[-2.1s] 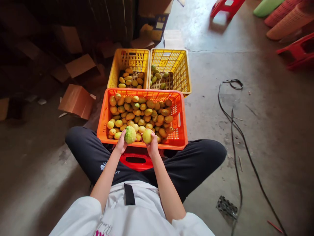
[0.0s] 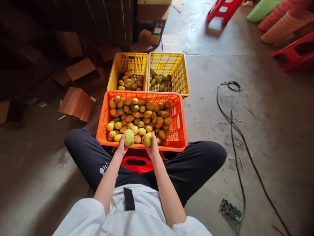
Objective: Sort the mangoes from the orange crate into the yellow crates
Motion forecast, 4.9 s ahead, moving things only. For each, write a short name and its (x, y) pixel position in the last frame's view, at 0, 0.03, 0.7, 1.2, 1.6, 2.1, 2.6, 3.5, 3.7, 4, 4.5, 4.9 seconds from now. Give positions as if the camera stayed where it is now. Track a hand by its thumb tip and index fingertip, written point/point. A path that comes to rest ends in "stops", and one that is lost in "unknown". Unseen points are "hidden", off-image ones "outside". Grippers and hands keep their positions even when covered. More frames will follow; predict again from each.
right hand: (150, 131)/(148, 134) (149, 131)/(148, 134) (148, 132)/(145, 134) (148, 132)/(147, 133) (145, 134)/(147, 135) (149, 131)/(145, 133) (150, 132)/(148, 134) (148, 133)/(146, 136) (146, 133)/(145, 135) (143, 134)/(145, 134) (148, 133)/(148, 135) (150, 132)/(146, 134)

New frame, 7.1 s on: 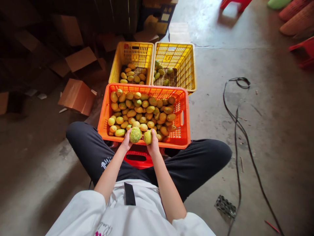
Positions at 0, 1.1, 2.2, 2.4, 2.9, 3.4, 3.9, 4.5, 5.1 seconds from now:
right hand: (151, 127)/(149, 131) (153, 128)/(149, 131) (148, 128)/(149, 130) (145, 130)/(150, 131) (150, 129)/(150, 132) (150, 129)/(150, 131) (147, 131)/(149, 131) (153, 129)/(148, 131) (151, 129)/(147, 133)

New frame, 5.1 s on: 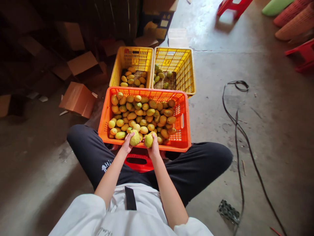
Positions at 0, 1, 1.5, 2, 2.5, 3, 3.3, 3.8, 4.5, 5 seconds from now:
left hand: (136, 131)/(135, 132) (130, 130)/(135, 132) (135, 130)/(136, 133) (136, 130)/(137, 133) (138, 133)/(135, 132) (134, 131)/(134, 132) (133, 130)/(136, 132) (134, 130)/(134, 132) (132, 129)/(135, 131) (128, 131)/(136, 130)
right hand: (151, 131)/(147, 136) (155, 130)/(150, 134) (145, 133)/(149, 134) (149, 131)/(148, 135) (144, 134)/(148, 134) (146, 134)/(150, 135) (149, 132)/(148, 135) (146, 133)/(149, 135) (150, 132)/(149, 135) (153, 132)/(148, 134)

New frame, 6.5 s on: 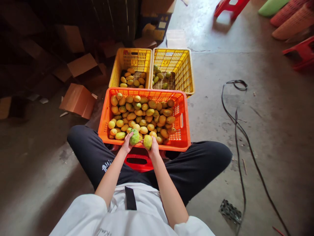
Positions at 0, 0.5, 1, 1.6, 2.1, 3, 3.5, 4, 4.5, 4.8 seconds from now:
right hand: (150, 132)/(147, 137) (149, 131)/(147, 135) (145, 133)/(148, 135) (149, 132)/(147, 135) (144, 134)/(147, 135) (146, 132)/(149, 136) (144, 134)/(150, 134) (152, 131)/(149, 134) (153, 130)/(148, 135) (146, 132)/(148, 135)

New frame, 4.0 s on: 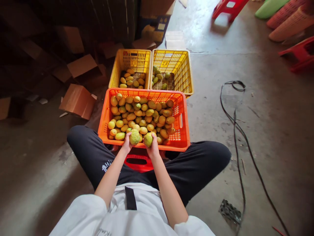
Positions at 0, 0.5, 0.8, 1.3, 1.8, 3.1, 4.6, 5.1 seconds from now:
left hand: (131, 131)/(135, 132) (132, 130)/(136, 132) (134, 132)/(134, 132) (133, 130)/(136, 130) (132, 129)/(136, 132) (137, 132)/(136, 133) (132, 131)/(138, 131) (134, 130)/(136, 131)
right hand: (151, 132)/(149, 135) (153, 130)/(147, 135) (146, 132)/(148, 135) (146, 133)/(150, 136) (152, 132)/(148, 136) (143, 133)/(146, 136) stops

